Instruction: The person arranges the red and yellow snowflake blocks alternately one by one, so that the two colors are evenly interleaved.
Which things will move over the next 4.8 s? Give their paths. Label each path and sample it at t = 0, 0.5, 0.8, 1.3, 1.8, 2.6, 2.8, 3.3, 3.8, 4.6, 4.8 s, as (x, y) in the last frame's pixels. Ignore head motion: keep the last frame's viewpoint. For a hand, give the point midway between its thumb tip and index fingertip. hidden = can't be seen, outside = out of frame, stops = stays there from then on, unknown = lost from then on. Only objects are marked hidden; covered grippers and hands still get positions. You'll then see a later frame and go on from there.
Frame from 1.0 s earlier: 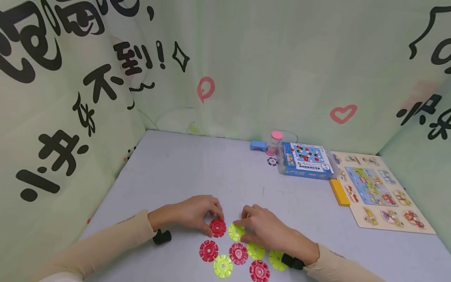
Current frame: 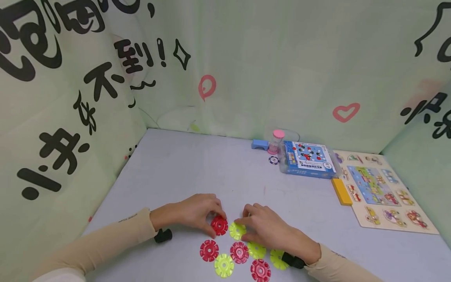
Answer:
red snowflake block: (219, 226) (195, 178) (186, 171) (186, 172) (186, 171) (185, 171) (186, 171) (186, 171) (186, 171) (190, 169) (190, 169)
yellow snowflake block: (237, 230) (237, 230) (238, 230) (238, 226) (239, 225) (217, 176) (201, 172) stops
left hand: (228, 227) (204, 180) (195, 173) (195, 172) (194, 172) (194, 172) (194, 172) (195, 172) (195, 172) (207, 172) (207, 172)
right hand: (242, 230) (243, 230) (241, 229) (241, 226) (241, 226) (222, 178) (207, 173) (206, 172) (215, 176) (289, 238) (290, 239)

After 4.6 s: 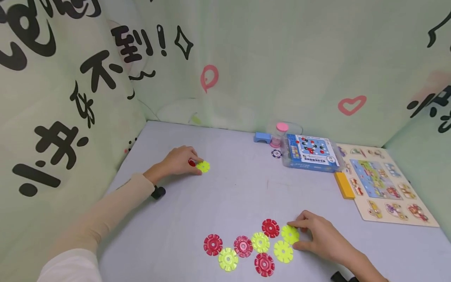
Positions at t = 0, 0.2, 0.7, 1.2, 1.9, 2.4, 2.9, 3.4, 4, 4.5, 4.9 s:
red snowflake block: (271, 228) (271, 228) (271, 228) (271, 228) (270, 228) (267, 227) (267, 215) (220, 168) stops
left hand: (209, 167) (209, 167) (210, 167) (210, 167) (209, 167) (210, 167) (209, 167) (209, 167) (211, 166) (226, 168) (226, 168)
right hand: (292, 233) (293, 234) (289, 236) (293, 230) (275, 226) (269, 227) (267, 215) (223, 168) (255, 184) (292, 235) (293, 238)

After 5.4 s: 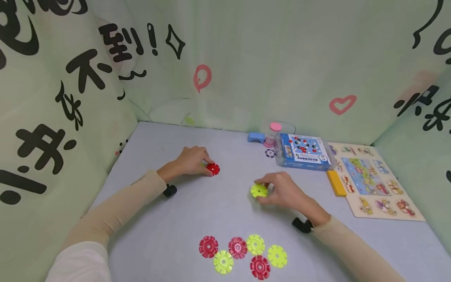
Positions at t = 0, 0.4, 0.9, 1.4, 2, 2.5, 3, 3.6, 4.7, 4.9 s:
yellow snowflake block: (259, 191) (229, 169) (228, 170) (228, 170) (228, 170) (228, 170) (228, 170) (228, 170) hidden hidden
red snowflake block: (237, 248) (237, 248) (237, 248) (237, 248) (238, 248) (242, 234) (243, 170) stops
yellow snowflake block: (255, 244) (255, 244) (255, 244) (255, 244) (255, 244) (255, 244) (255, 244) (255, 244) (257, 239) (254, 233)
left hand: (220, 169) (219, 168) (219, 169) (230, 166) (235, 170) (236, 170) (234, 170) (235, 170) (249, 172) (249, 172)
right hand: (261, 192) (232, 170) (234, 172) (244, 240) (239, 249) (242, 233) (246, 170) (252, 186) (256, 238) (254, 234)

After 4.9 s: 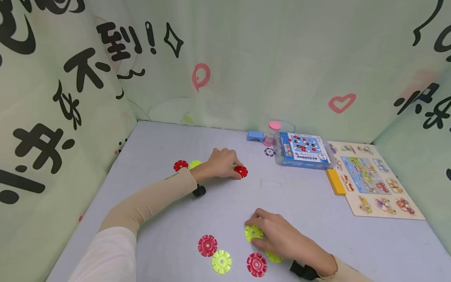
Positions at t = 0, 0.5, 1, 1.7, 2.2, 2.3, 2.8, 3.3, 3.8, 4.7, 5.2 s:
yellow snowflake block: (254, 233) (257, 212) (255, 173) (255, 174) (255, 174) (255, 174) (255, 174) (255, 174) (255, 174) (255, 174) hidden
red snowflake block: (256, 265) (256, 265) (256, 265) (256, 265) (257, 265) (256, 262) (255, 259) (256, 263) (266, 212) (269, 176) (269, 178)
left hand: (248, 171) (248, 172) (248, 172) (250, 173) (262, 175) (262, 175) (262, 175) (262, 176) (262, 175) (262, 176) (276, 178)
right hand: (253, 234) (257, 213) (256, 174) (272, 237) (259, 260) (259, 262) (255, 263) (256, 265) (266, 212) (270, 177) (256, 227)

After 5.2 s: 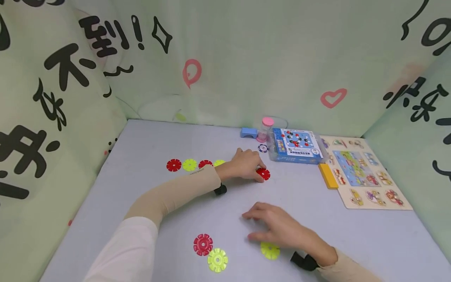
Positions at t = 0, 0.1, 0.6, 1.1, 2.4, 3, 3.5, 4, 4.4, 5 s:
yellow snowflake block: (218, 260) (218, 260) (218, 260) (217, 260) (235, 238) (279, 176) stops
red snowflake block: (203, 244) (203, 244) (203, 244) (203, 244) (203, 244) (203, 244) (203, 244) (203, 244) (204, 249) (210, 250)
left hand: (270, 174) (270, 174) (270, 175) (270, 174) (270, 174) (269, 174) (271, 175) (283, 176) stops
right hand: (250, 224) (239, 238) (206, 247) (212, 252) (237, 236) (280, 176) (278, 178) (213, 246) (209, 250) (214, 250)

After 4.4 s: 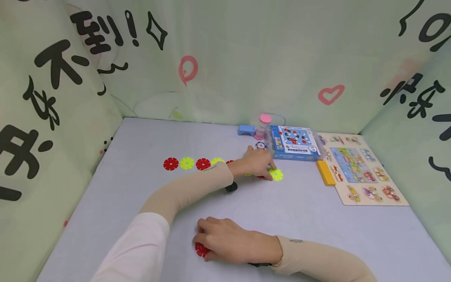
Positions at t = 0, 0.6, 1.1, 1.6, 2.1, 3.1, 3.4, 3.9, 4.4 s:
red snowflake block: (202, 248) (208, 249) (223, 241) (293, 180) (290, 174) stops
yellow snowflake block: (268, 247) (268, 247) (268, 247) (268, 247) (268, 247) (270, 246) (273, 247) (280, 242) (307, 178)
left hand: (280, 174) (280, 174) (280, 174) (280, 174) (279, 174) (293, 177) stops
right hand: (207, 249) (212, 249) (227, 242) (291, 183) (290, 175) (268, 249) (273, 249) (280, 240) (309, 179)

